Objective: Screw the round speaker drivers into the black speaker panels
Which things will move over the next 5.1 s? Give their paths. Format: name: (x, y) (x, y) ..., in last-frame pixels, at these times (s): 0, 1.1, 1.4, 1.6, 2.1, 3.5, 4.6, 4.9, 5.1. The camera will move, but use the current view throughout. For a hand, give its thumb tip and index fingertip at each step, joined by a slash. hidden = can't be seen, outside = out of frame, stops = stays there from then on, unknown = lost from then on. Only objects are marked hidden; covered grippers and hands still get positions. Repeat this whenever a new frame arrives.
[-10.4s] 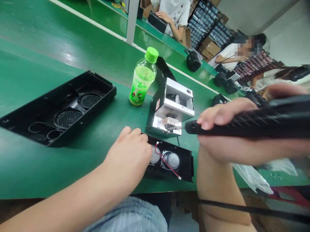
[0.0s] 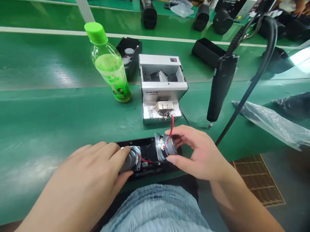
black electric screwdriver: (222, 85) (222, 85) (222, 85) (222, 85) (222, 85) (222, 85) (210, 89) (216, 87) (223, 86)
round speaker driver with red wire: (166, 146) (162, 154) (170, 155) (169, 150) (155, 154) (156, 154) (158, 154) (159, 151) (159, 153)
right hand: (168, 158)/(166, 135) (167, 162)/(156, 149) (174, 164)/(167, 143) (174, 159)/(169, 139) (161, 165)/(152, 150) (160, 161)/(154, 154) (208, 95)/(200, 89) (216, 90)/(208, 88) (221, 89)/(212, 85)

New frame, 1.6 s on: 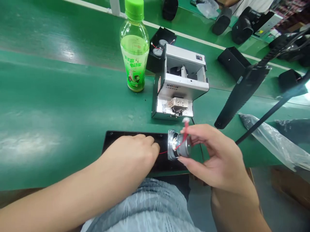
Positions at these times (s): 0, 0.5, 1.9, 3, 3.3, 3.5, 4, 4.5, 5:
black electric screwdriver: (241, 95) (241, 95) (241, 95) (229, 93) (236, 92) (242, 92) (246, 90) outside hidden
black speaker panel: (145, 153) (145, 153) (145, 153) (145, 153) (145, 153) (145, 153) (145, 153) (145, 153) (139, 154)
round speaker driver with red wire: (140, 148) (139, 148) (135, 149) (140, 148) hidden hidden hidden hidden (132, 148)
round speaker driver with red wire: (179, 145) (159, 148) (160, 147) (164, 148) (163, 145) (162, 148) stops
left hand: (140, 156)/(145, 161) (134, 154)/(140, 152) (128, 154)/(132, 153) (146, 149)/(145, 141) (155, 153)/(162, 139) (155, 153)/(161, 141) (155, 155)/(162, 140) (155, 155)/(162, 139) (166, 171)/(164, 149)
right hand: (181, 155)/(184, 134) (163, 159)/(157, 143) (163, 156)/(158, 148) (226, 98)/(215, 92) (236, 95)/(224, 92) (240, 95)/(229, 90) (245, 94)/(232, 91) unknown

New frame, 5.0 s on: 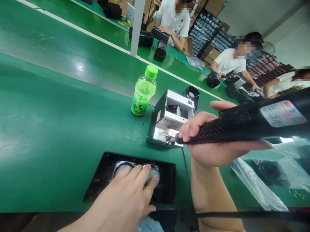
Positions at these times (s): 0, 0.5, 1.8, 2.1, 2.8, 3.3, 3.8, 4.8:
black electric screwdriver: (242, 122) (234, 110) hidden (219, 161) (231, 166) (242, 120) (256, 194) (219, 207)
left hand: (154, 203)/(155, 177) (153, 206)/(156, 177) (147, 184)/(154, 172) (147, 183)/(151, 174) (148, 185)/(152, 174) (145, 182)/(153, 169) (145, 182)/(152, 170) (149, 183)/(152, 170)
right hand: (274, 124)/(214, 106) (251, 119)/(206, 101) unknown

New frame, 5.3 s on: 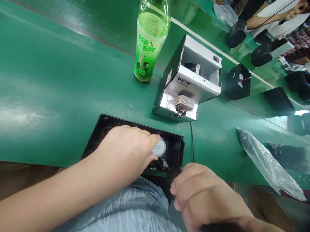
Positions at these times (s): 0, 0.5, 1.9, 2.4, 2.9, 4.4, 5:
black electric screwdriver: (236, 213) outside hidden (200, 112) hidden hidden hidden
black speaker panel: (136, 143) (136, 146) (134, 147) (133, 148) (134, 148) (146, 145) (148, 145)
round speaker driver with red wire: hidden hidden (132, 143) (132, 143) (132, 143) (132, 143) (139, 137)
round speaker driver with red wire: (158, 147) (159, 148) (155, 146) (154, 146) (155, 147) (164, 145) (164, 146)
left hand: (150, 154)/(154, 140) (151, 154)/(154, 141) (148, 171)/(155, 164) (151, 173)/(156, 164) (151, 175)/(156, 165) (163, 172)/(166, 158) (147, 161)/(149, 149)

